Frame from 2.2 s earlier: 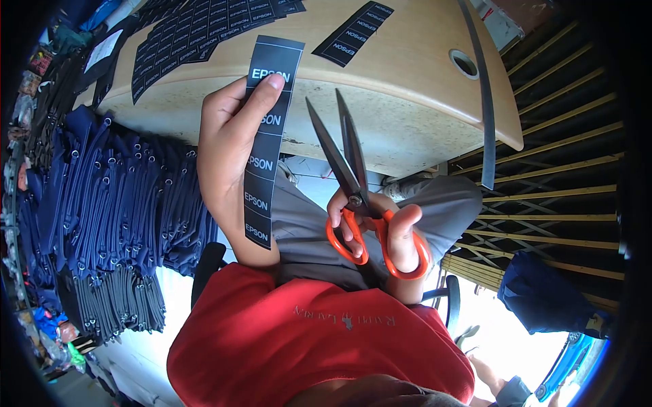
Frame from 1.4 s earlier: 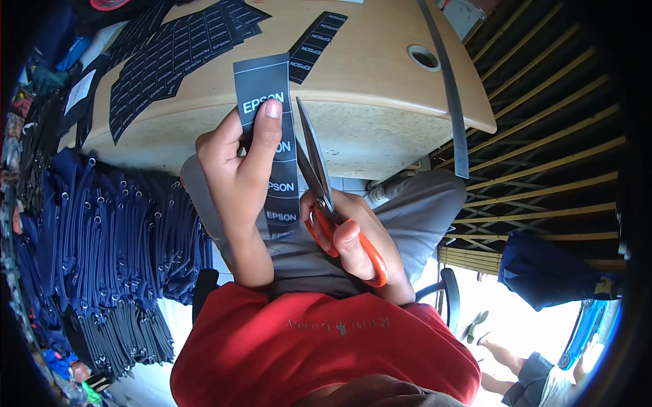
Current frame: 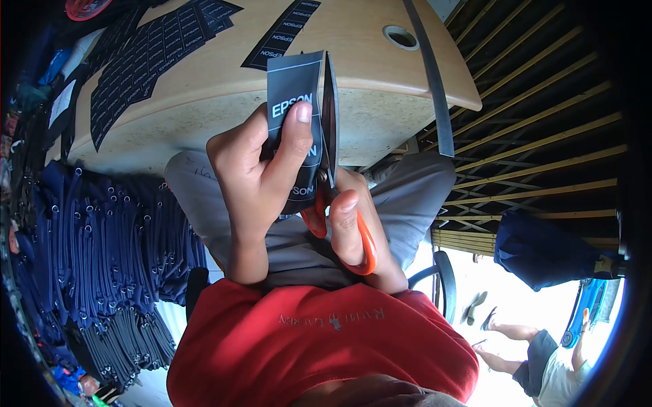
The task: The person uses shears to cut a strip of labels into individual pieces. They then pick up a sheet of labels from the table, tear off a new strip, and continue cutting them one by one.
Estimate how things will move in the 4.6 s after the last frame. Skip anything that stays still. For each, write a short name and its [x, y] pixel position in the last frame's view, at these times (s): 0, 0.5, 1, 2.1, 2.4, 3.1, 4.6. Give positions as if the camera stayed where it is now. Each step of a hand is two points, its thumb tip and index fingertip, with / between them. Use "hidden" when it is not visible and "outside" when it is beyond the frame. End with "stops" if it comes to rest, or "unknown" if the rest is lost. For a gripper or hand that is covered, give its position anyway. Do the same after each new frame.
orange-handled shears: [328, 185] [328, 184] [328, 183] [327, 185] [326, 184] [325, 183] [314, 180]
black EPSON label strip: [304, 146] [304, 146] [302, 146] [299, 148] [295, 147] [299, 149] [283, 140]
left hand: [305, 108]/[301, 108] [305, 109]/[301, 109] [304, 111]/[301, 108] [301, 111]/[299, 113] [297, 109]/[296, 111] [300, 115]/[299, 120] [285, 99]/[284, 108]
right hand: [342, 198]/[299, 179] [338, 193]/[300, 185] [342, 190]/[304, 198] [336, 187]/[304, 202] [332, 182]/[303, 203] [330, 181]/[306, 205] [327, 214]/[290, 180]

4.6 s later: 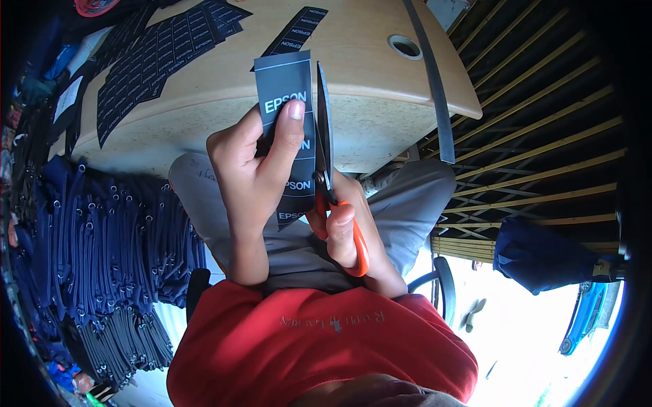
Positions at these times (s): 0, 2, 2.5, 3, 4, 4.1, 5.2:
orange-handled shears: [324, 181] [338, 180] [343, 177] [339, 180] [339, 173] [340, 173] [348, 171]
black EPSON label strip: [295, 142] [313, 150] [315, 151] [314, 148] [315, 149] [315, 150] [315, 155]
left hand: [299, 104]/[297, 112] [319, 116]/[315, 115] [321, 116]/[318, 117] [318, 112]/[315, 115] [321, 115]/[318, 117] [321, 115]/[317, 118] [322, 120]/[320, 119]
right hand: [338, 212]/[299, 182] [351, 174]/[314, 193] [348, 175]/[316, 202] [350, 190]/[305, 188] [344, 169]/[321, 199] [343, 168]/[320, 200] [354, 167]/[333, 213]

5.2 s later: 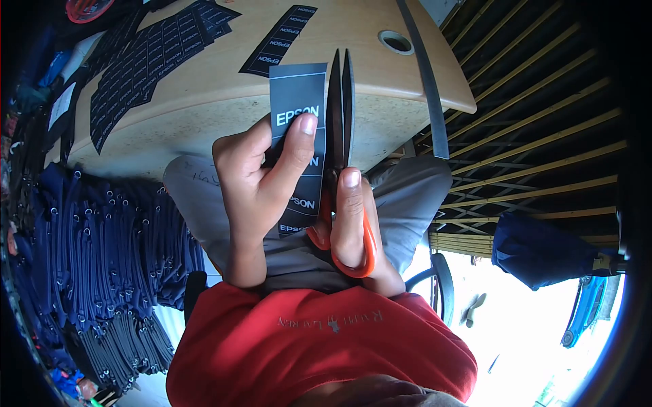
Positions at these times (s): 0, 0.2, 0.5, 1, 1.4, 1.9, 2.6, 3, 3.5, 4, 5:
orange-handled shears: [339, 171] [346, 168] [391, 150] hidden hidden hidden [509, 37] [390, 50] [372, 72] [380, 75] [281, 162]
black EPSON label strip: [304, 156] [303, 154] [304, 170] [371, 4] hidden hidden outside [282, 71] [235, 78] [291, 79] [212, 93]
left hand: [309, 120]/[308, 119] [312, 120]/[309, 126] [320, 136]/[318, 147] [328, 48]/[311, 59] unknown
right hand: [345, 167]/[325, 213] [358, 167]/[329, 197] [400, 156]/[363, 162] outside unknown

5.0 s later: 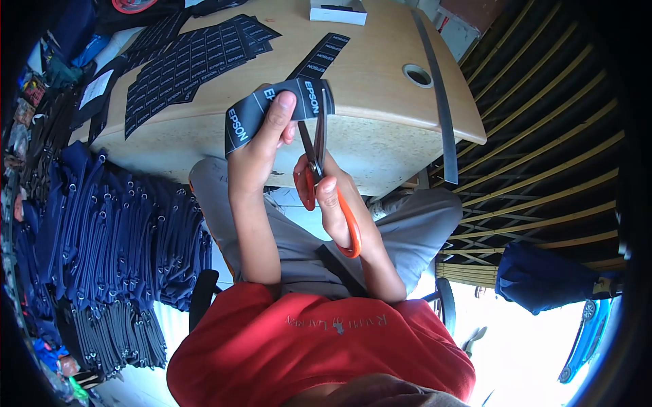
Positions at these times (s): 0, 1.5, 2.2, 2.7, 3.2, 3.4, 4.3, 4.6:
orange-handled shears: [317, 169] [357, 160] [355, 161] stops
black EPSON label strip: [267, 102] [301, 127] [300, 128] [307, 125] [305, 124] [302, 126] [297, 127] [293, 126]
left hand: [290, 91]/[295, 113] [346, 107]/[344, 126] [348, 111]/[348, 125] [347, 109]/[349, 127] [343, 111]/[345, 122] [340, 113]/[342, 122] stops
right hand: [325, 177]/[305, 174] [354, 172]/[345, 175] [352, 168]/[344, 176] [355, 167]/[340, 179] [353, 166]/[339, 181] [352, 166]/[339, 182] stops

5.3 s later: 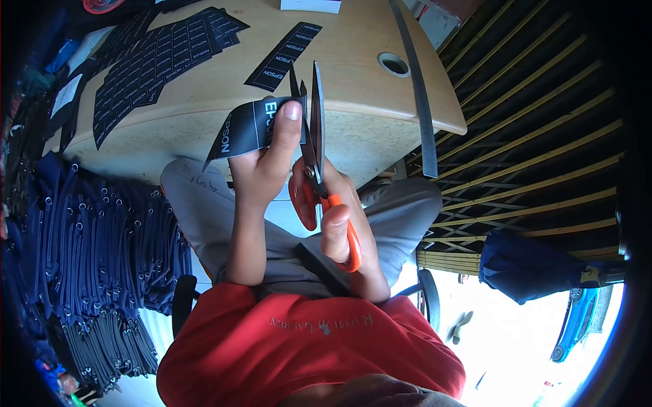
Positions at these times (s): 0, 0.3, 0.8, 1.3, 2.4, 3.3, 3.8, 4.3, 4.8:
orange-handled shears: [316, 179] [316, 180] [324, 169] [326, 167] [317, 174] [313, 171] [350, 178] [365, 163] [452, 169]
black EPSON label strip: [252, 125] [255, 126] [268, 128] [271, 129] [236, 141] [229, 135] [224, 117] [294, 111] [320, 40]
left hand: [293, 108]/[300, 122] [296, 108]/[302, 121] [308, 112]/[311, 126] [311, 111]/[313, 131] [263, 99]/[307, 93] [260, 97]/[308, 100] [262, 90]/[315, 88] [320, 110]/[353, 121] [339, 48]/[327, 71]
right hand: [337, 215]/[302, 184] [327, 208]/[303, 185] [321, 174]/[308, 185] [326, 170]/[310, 185] [319, 177]/[294, 189] [329, 174]/[300, 201] [316, 173]/[333, 147] [340, 167]/[344, 153] [430, 162]/[418, 161]

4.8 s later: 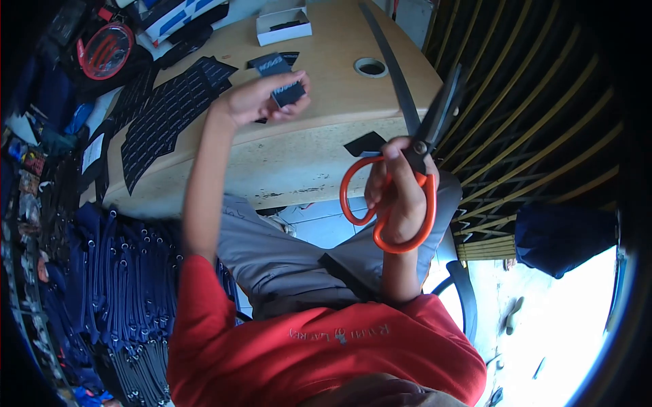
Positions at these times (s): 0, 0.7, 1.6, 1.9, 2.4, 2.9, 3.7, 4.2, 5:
orange-handled shears: [419, 150] [408, 138] [366, 144] [361, 151] [367, 148] [354, 149] [291, 187] stops
black EPSON label strip: [275, 73] [252, 90] stops
single black EPSON label: [365, 144] [360, 136] [317, 146] [317, 145] [319, 144] [287, 139] [260, 145] [265, 148] [266, 149]
left hand: [300, 72]/[298, 94] [324, 113]/[318, 94] [321, 166]/[328, 150] [318, 162]/[328, 149] [328, 145]/[326, 152] [290, 132]/[299, 144] [263, 136]/[269, 152] [268, 140]/[272, 153] [269, 140]/[273, 154]
right hand: [392, 149]/[385, 151] [389, 139]/[380, 138] [337, 151]/[333, 154] [333, 158]/[330, 161] [343, 149]/[334, 155] [317, 169]/[329, 165] [287, 210]/[290, 200] [286, 198]/[292, 204] [292, 191]/[291, 202]

